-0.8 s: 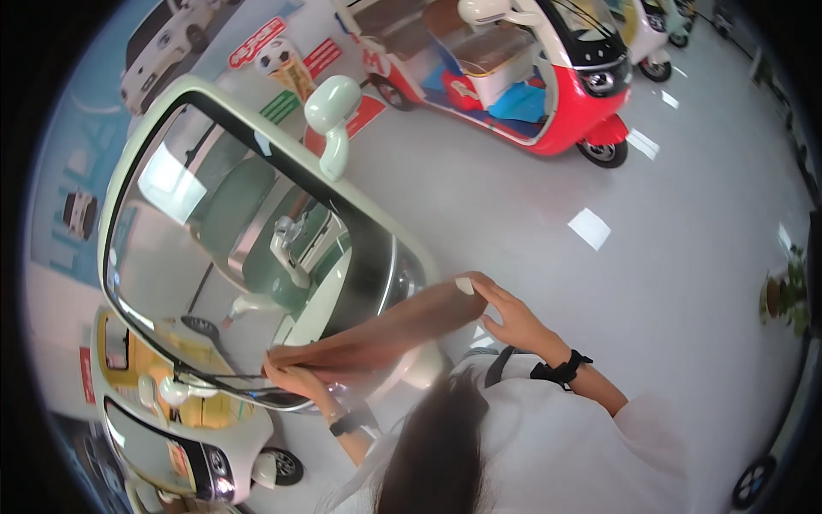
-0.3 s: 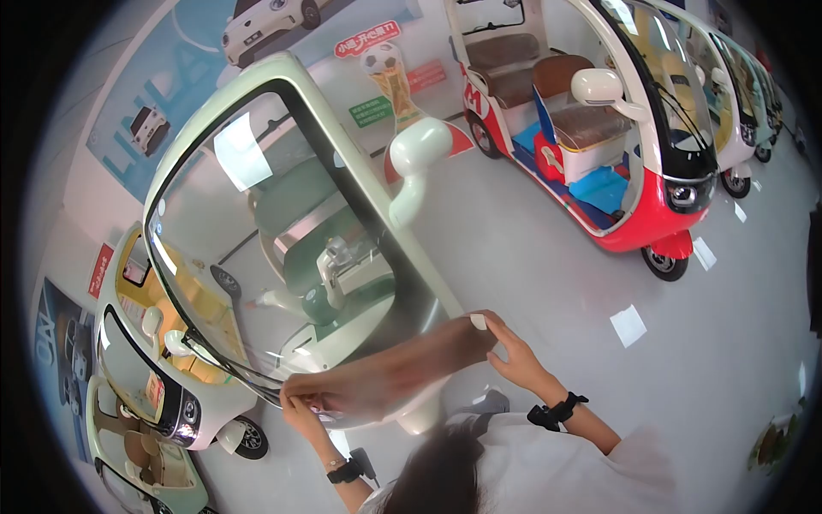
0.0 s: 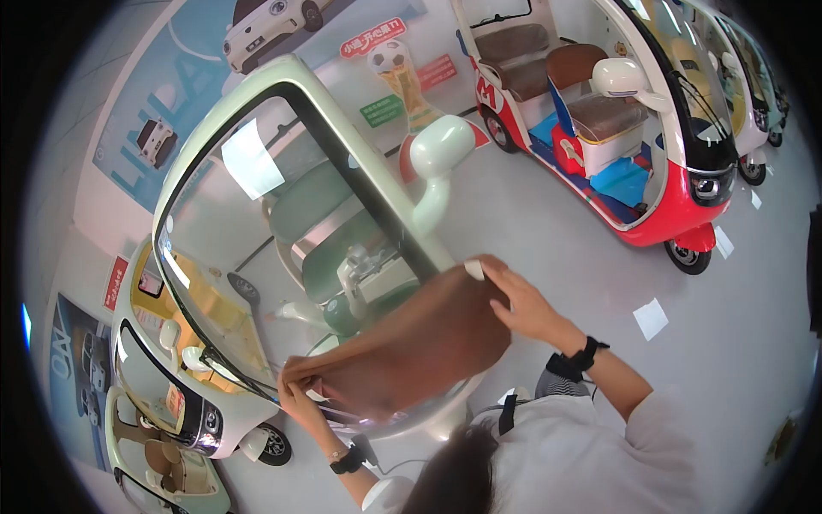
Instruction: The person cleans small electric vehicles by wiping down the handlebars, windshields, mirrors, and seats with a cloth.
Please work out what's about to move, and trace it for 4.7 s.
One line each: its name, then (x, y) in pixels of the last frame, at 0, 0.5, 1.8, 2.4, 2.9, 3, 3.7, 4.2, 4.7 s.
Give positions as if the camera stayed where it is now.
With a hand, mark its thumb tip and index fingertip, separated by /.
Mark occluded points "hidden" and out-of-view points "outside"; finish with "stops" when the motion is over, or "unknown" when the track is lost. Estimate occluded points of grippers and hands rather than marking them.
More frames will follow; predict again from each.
brown cleaning cloth: (405, 350) (347, 218) hidden (350, 259) (373, 323) (375, 324) (432, 332) (537, 278) (674, 248)
left hand: (289, 379)/(288, 366) (209, 297)/(200, 290) unknown
right hand: (496, 302)/(485, 263) (403, 143)/(379, 108) unknown

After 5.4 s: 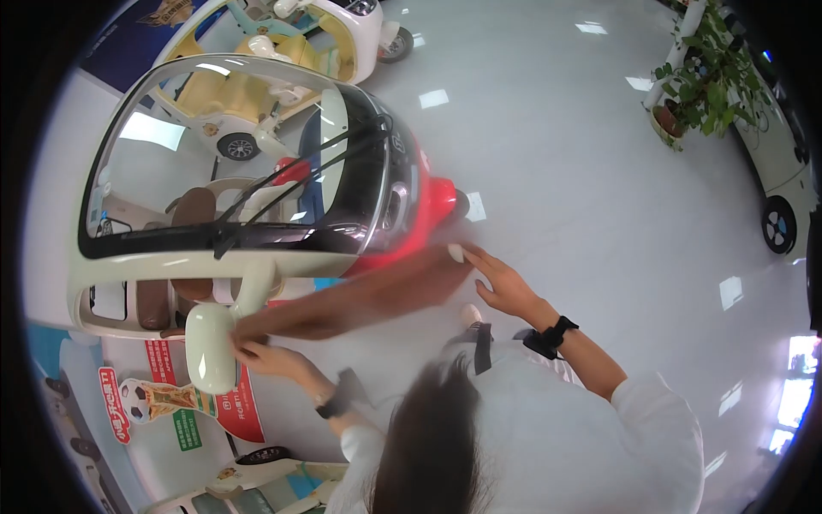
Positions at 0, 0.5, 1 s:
brown cleaning cloth: (360, 298) (338, 165) (394, 108)
left hand: (242, 339)/(233, 332) (242, 173)/(217, 177) (317, 119)/(295, 115)
right hand: (481, 282)/(466, 247) (441, 160)/(422, 127) (469, 98)/(452, 75)

